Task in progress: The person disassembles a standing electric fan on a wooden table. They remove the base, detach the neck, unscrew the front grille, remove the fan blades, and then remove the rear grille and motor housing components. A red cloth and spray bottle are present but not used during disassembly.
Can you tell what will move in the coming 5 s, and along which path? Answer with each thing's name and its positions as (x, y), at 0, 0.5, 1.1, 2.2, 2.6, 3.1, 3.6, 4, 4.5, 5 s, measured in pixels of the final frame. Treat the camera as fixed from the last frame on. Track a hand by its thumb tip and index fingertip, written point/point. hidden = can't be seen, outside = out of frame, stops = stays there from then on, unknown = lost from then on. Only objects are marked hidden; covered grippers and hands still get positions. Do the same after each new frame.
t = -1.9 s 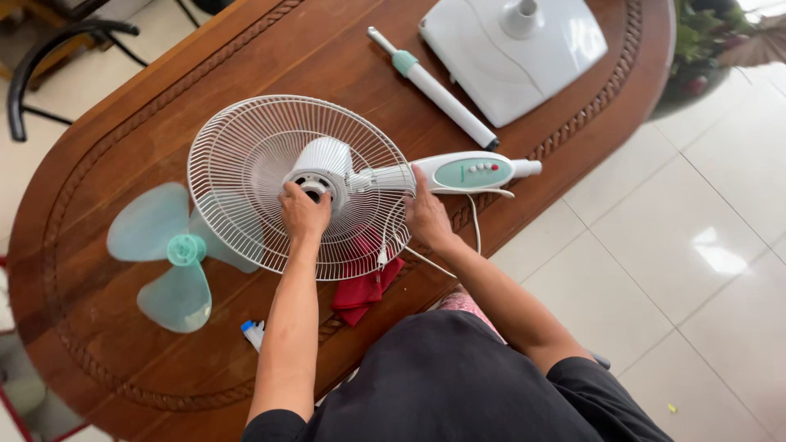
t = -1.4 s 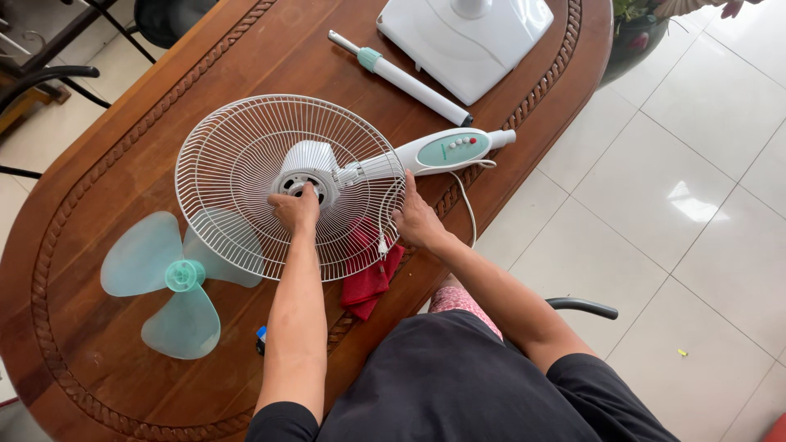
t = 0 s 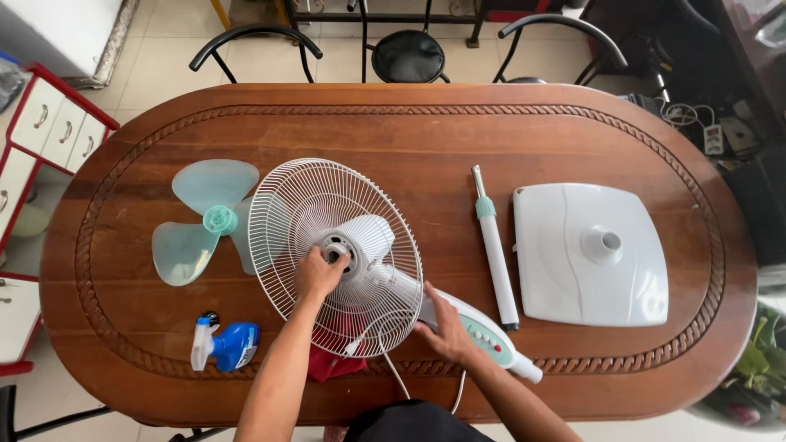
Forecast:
left hand: (347, 256)/(324, 260) (341, 249)/(331, 263) (346, 270)/(325, 249) (350, 258)/(329, 241) (344, 253)/(328, 247) (344, 250)/(326, 247) (334, 244)/(330, 257) (346, 275)/(339, 244) (350, 265)/(330, 249) (343, 247)/(315, 244)
right hand: (414, 324)/(429, 281) (417, 337)/(423, 294) (416, 334)/(419, 293) (414, 330)/(417, 292) (417, 332)/(418, 297) (417, 329)/(417, 297) (418, 328)/(417, 300) (420, 326)/(417, 304) stops

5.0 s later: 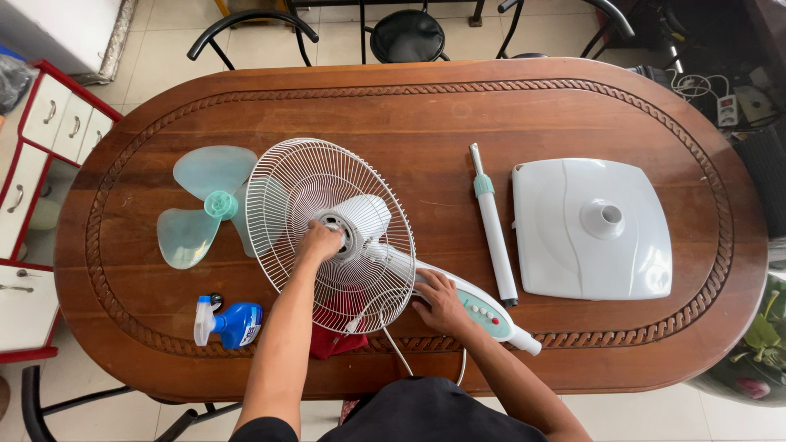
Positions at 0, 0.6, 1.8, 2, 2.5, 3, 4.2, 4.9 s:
left hand: (338, 229)/(311, 228) (347, 249)/(328, 227) (346, 239)/(324, 231) (339, 230)/(329, 244) (347, 254)/(331, 227) (346, 235)/(324, 231) (340, 258)/(334, 227) (340, 231)/(335, 249)

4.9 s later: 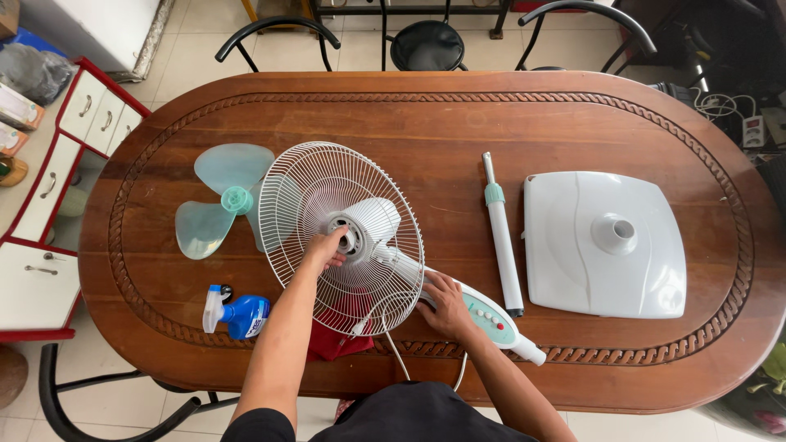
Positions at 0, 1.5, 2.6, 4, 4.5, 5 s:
white wire fan grille: (343, 238) (338, 238) (332, 237) stops
white plastic ring nut: (344, 236) (347, 236) (357, 234) stops
left hand: (346, 229)/(341, 247) (357, 238)/(335, 235) (223, 300)/(238, 275) (309, 353)/(317, 320) (307, 356)/(317, 326) (306, 351)/(315, 326)
right hand: (419, 305)/(417, 285) (425, 253)/(428, 235) (358, 253)/(347, 226) (369, 249)/(355, 227) (373, 245)/(352, 228) (342, 258)/(350, 225)

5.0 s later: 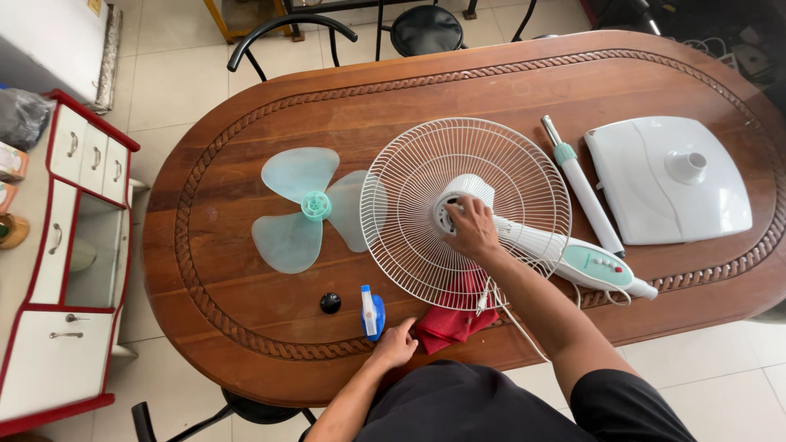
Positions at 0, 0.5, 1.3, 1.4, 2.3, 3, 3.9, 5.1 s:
white wire fan grille: (463, 214) (463, 214) (463, 214) (463, 214) (463, 214) (463, 214) (436, 229) (420, 245)
white plastic ring nut: (454, 211) (452, 209) (447, 206) (449, 207) (447, 208) (446, 211) (444, 230) (485, 313)
left hand: (415, 342)/(414, 317) (411, 340)/(411, 317) (409, 338)/(409, 316) (408, 338)/(409, 316) (409, 341)/(409, 318) (409, 342)/(407, 318) (407, 342)/(401, 338) (417, 350)/(396, 340)
right hand: (444, 241)/(446, 208) (453, 225)/(444, 206) (446, 236)/(435, 211) (438, 238)/(440, 204) (449, 225)/(435, 213) (449, 227)/(441, 206) (449, 259)/(439, 226) (494, 328)/(476, 299)

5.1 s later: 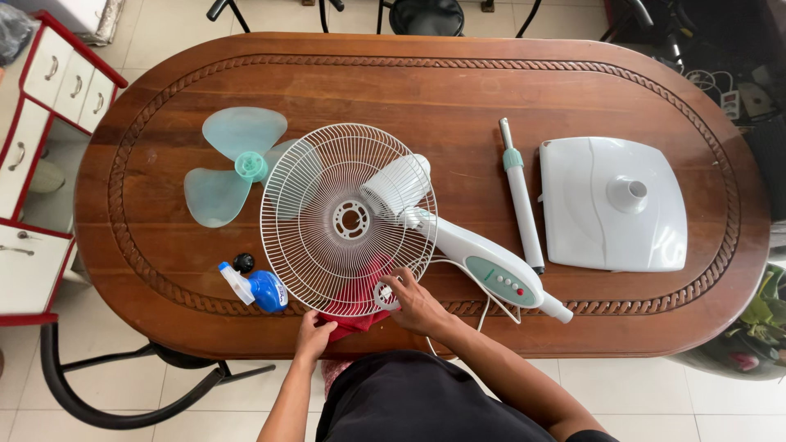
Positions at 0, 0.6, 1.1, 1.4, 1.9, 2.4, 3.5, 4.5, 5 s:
white wire fan grille: (350, 220) (352, 219) (352, 219) (352, 219) (352, 219) (349, 211) (356, 82) stops
white plastic ring nut: (387, 295) (385, 308) (369, 320) (355, 315) (185, 245) (162, 212) (197, 243) (251, 225) (253, 225)
left hand: (334, 322)/(319, 309) (344, 324)/(317, 296) (344, 319)/(341, 314) (338, 313)/(358, 304) (183, 261)/(198, 253) (158, 216)/(167, 215) (211, 258)/(206, 253) (247, 244)/(257, 229) (223, 335)/(219, 335)
right hand: (393, 311)/(380, 280) (386, 325)/(375, 294) (374, 336)/(365, 304) (362, 332)/(351, 299) (431, 263)/(463, 253) (400, 298)/(413, 275) (368, 137)/(371, 142) (390, 298)/(397, 287) (495, 296)/(509, 282)

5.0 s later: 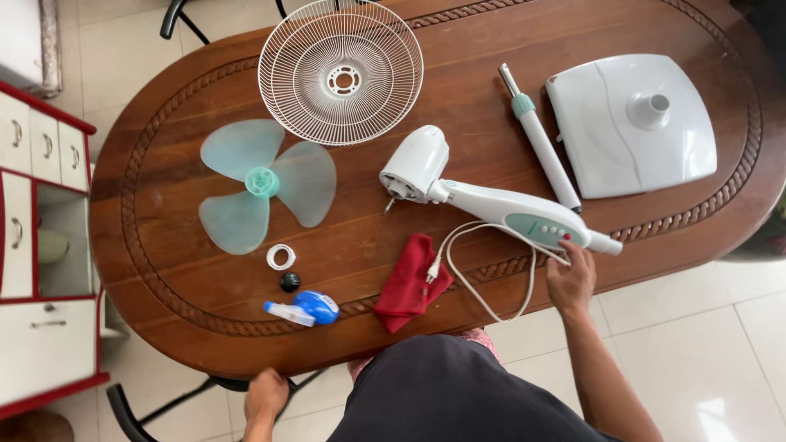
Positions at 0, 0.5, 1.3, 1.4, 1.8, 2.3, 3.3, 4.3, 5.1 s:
white fan motor and control column: (486, 204) (466, 207) (460, 217) (461, 214) (464, 218) (480, 221) (464, 204) (490, 194) (474, 202)
red cloth: (410, 284) (410, 284) (407, 283) (407, 282) (410, 284) (416, 288) (382, 279) (389, 269) (410, 271)
left hand: (286, 373)/(282, 374) (435, 331)/(415, 316) (411, 284)/(385, 273) (409, 285)/(383, 275) (416, 291)/(388, 290) (416, 290)/(403, 295) (381, 278)/(381, 278) (391, 271)/(387, 265) (414, 272)/(408, 263)
right hand: (547, 260)/(558, 242) (566, 259)/(571, 221) (573, 286)/(566, 275) (572, 287)/(565, 279) (577, 299)/(568, 288) (587, 316)/(573, 302) (519, 318)/(513, 307) (577, 283)/(581, 267) (527, 309)/(529, 299)

